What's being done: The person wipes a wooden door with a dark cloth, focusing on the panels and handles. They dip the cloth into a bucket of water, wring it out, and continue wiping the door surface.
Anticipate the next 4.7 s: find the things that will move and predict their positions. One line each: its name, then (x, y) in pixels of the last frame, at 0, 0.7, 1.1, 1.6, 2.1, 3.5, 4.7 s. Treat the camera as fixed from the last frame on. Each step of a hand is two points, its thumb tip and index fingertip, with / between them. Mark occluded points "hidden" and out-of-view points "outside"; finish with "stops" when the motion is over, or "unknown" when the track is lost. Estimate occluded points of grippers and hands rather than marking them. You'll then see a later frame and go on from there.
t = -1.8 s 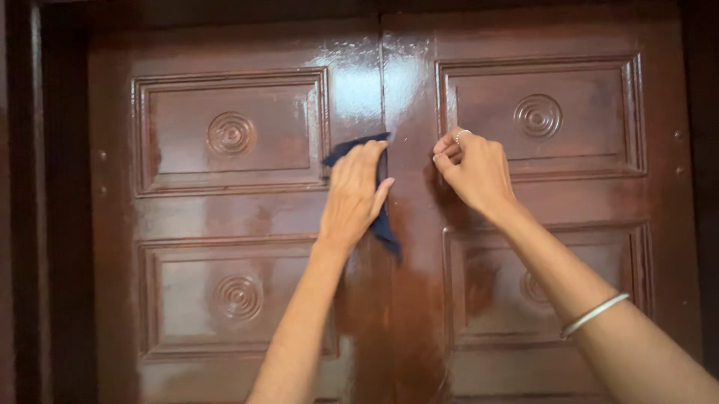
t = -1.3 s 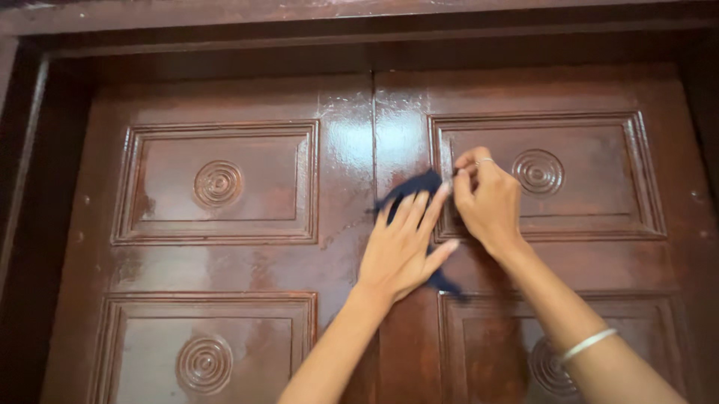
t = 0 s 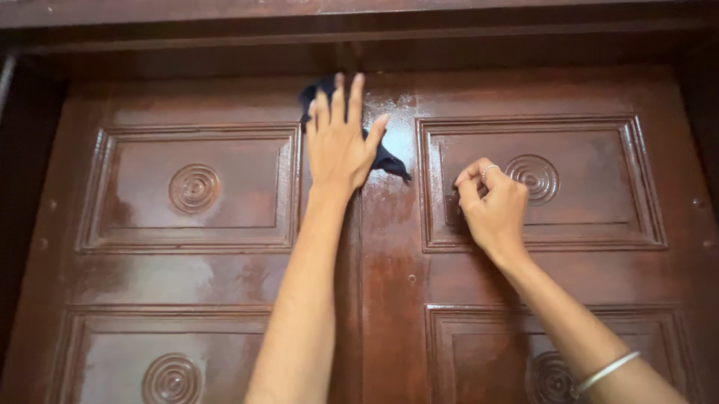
dark navy cloth: (343, 121) (358, 232) (338, 286) (302, 272) (388, 317) (437, 276) (468, 294)
left hand: (385, 119)/(358, 75) (409, 236)/(386, 191) (367, 302)/(367, 252) (342, 268)/(316, 227) (399, 303)/(395, 263) (402, 293)/(399, 244) (419, 338)/(387, 248)
right hand: (468, 175)/(462, 182) (486, 269)/(481, 252) (484, 294)/(476, 266) (481, 307)/(473, 271) (475, 317)/(472, 287) (409, 287)/(409, 269) (446, 310)/(444, 298)

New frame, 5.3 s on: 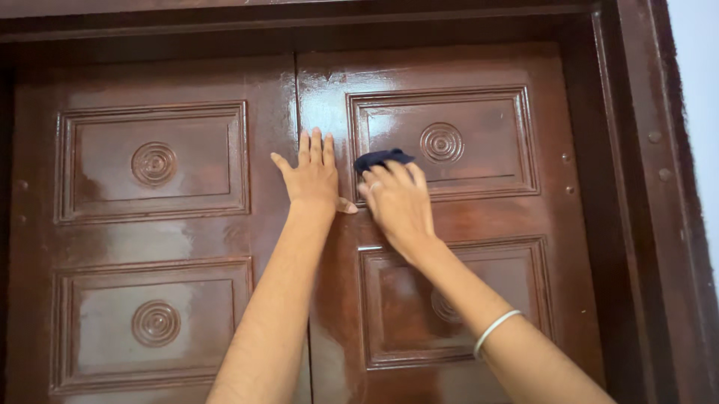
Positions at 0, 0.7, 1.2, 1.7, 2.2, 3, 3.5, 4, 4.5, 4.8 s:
dark navy cloth: (384, 163) (449, 109) (530, 115) (459, 166) (396, 142) (370, 89) (449, 32) (526, 57) (538, 156) (530, 196)
left hand: (351, 214)/(327, 137) (367, 212)/(339, 129) (367, 208)/(340, 133) (364, 209)/(343, 132) (362, 209)/(342, 135) (354, 161)/(329, 85) (346, 155)/(315, 81) (329, 142)/(311, 105) (357, 200)/(340, 161) (361, 221)/(346, 182)
right hand: (363, 187)/(370, 168) (413, 136)/(436, 99) (487, 129)/(525, 100) (415, 174)/(456, 159) (374, 175)/(386, 134) (351, 129)/(352, 85) (417, 50)/(432, 17) (482, 79)/(522, 47) (492, 170)/(534, 144) (479, 200)/(529, 180)

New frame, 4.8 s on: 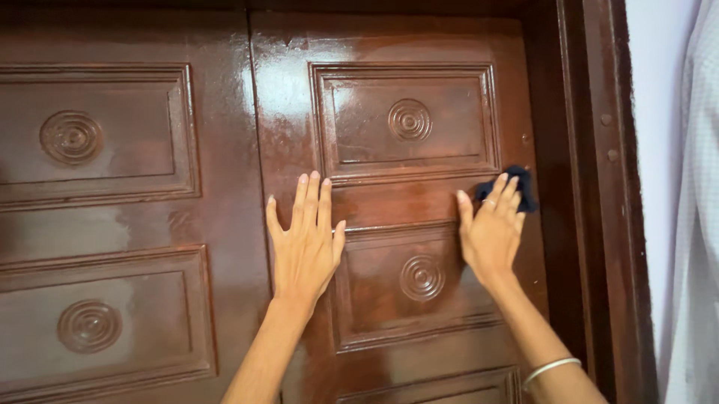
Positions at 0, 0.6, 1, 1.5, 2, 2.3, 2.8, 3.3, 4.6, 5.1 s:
dark navy cloth: (509, 191) (318, 208) (273, 269) (193, 276) (242, 258) (244, 216) (239, 103) outside outside outside
left hand: (342, 222)/(324, 181) (290, 259)/(299, 210) (266, 260)/(257, 247) (183, 238)/(180, 230) (211, 232)/(206, 216) (225, 170)/(212, 165) (275, 134)/(259, 84) (152, 24)/outside outside outside
right hand: (459, 195)/(507, 174) (308, 251)/(311, 219) (282, 238)/(274, 245) (291, 230)/(287, 233) (261, 233)/(253, 223) (258, 195)/(261, 185) (286, 102)/(280, 98) (228, 44)/(221, 24) (177, 51)/(188, 12) (187, 64)/(194, 25)

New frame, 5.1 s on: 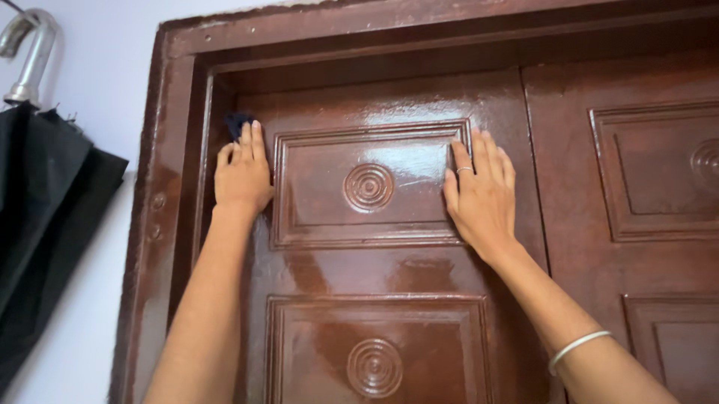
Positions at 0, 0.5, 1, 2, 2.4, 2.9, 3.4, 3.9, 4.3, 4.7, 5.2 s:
dark navy cloth: (239, 127) (283, 195) (406, 183) (380, 133) (286, 145) (291, 187) (298, 239) (459, 238) (450, 171) (456, 156) (459, 211)
left hand: (267, 186)/(252, 124) (306, 243)/(300, 190) (406, 222)/(418, 183) (379, 156)/(395, 136) (286, 166)/(304, 142) (294, 214)/(304, 179) (307, 257)/(313, 233) (480, 260)/(470, 218) (493, 195)/(457, 147) (492, 181)/(466, 138) (490, 252)/(479, 205)
right hand: (448, 172)/(458, 141) (453, 189)/(461, 155) (450, 182)/(456, 150) (456, 191)/(456, 159) (457, 193)/(457, 161) (463, 203)/(461, 171) (470, 239)/(471, 203) (502, 235)/(500, 198) (512, 237)/(506, 196) (522, 238)/(514, 198) (522, 242)/(512, 199)

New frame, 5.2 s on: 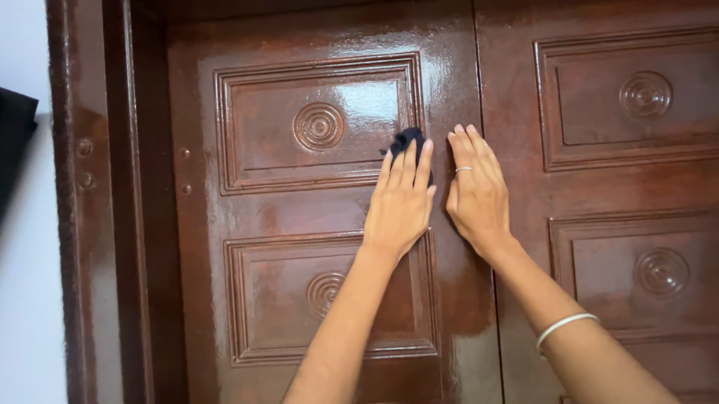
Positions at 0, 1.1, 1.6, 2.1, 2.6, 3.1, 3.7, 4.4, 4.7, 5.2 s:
dark navy cloth: (407, 148) (354, 196) (329, 229) (245, 236) (388, 211) (467, 214) (392, 133) (398, 166) (437, 145) (470, 242)
left hand: (435, 187)/(426, 142) (390, 233)/(371, 192) (329, 255)/(337, 227) (247, 250)/(252, 230) (400, 232)/(398, 201) (500, 264)/(481, 215) (443, 162)/(402, 125) (434, 204)/(410, 161) (487, 178)/(446, 141) (496, 289)/(487, 242)
right hand: (463, 176)/(456, 134) (425, 209)/(430, 171) (431, 222)/(421, 180) (432, 224)/(425, 180) (417, 223)/(409, 184) (511, 221)/(509, 187) (510, 228)/(511, 193) (514, 231)/(515, 195) (517, 233)/(518, 197) (521, 237)/(521, 201)

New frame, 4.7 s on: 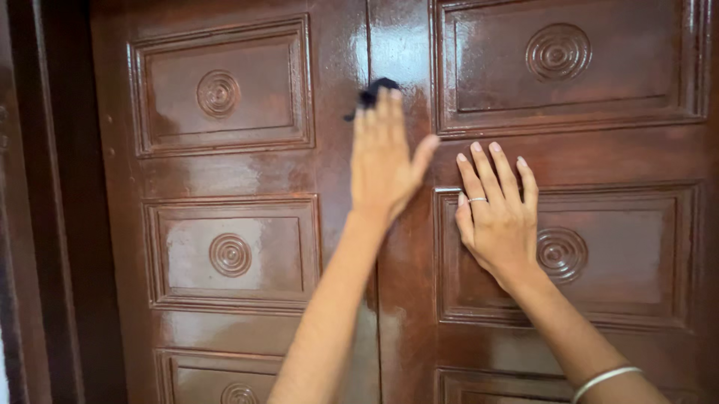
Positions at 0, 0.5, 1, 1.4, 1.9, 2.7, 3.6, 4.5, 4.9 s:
dark navy cloth: (377, 97) (410, 207) (353, 132) (434, 230) (389, 211) (342, 201) (417, 284) (288, 196) (298, 238)
left hand: (434, 136)/(390, 92) (436, 259)/(427, 208) (414, 166)/(370, 127) (465, 287)/(450, 231) (419, 236)/(399, 191) (375, 232)/(349, 188) (452, 324)/(428, 277) (324, 219)/(300, 180) (327, 271)/(308, 228)
right hand: (462, 198)/(464, 157) (468, 203)/(468, 163) (470, 213)/(470, 172) (475, 218)/(472, 178) (476, 222)/(472, 181) (481, 230)/(476, 191) (518, 287)/(515, 247) (516, 288)/(510, 251) (419, 265)/(407, 234)

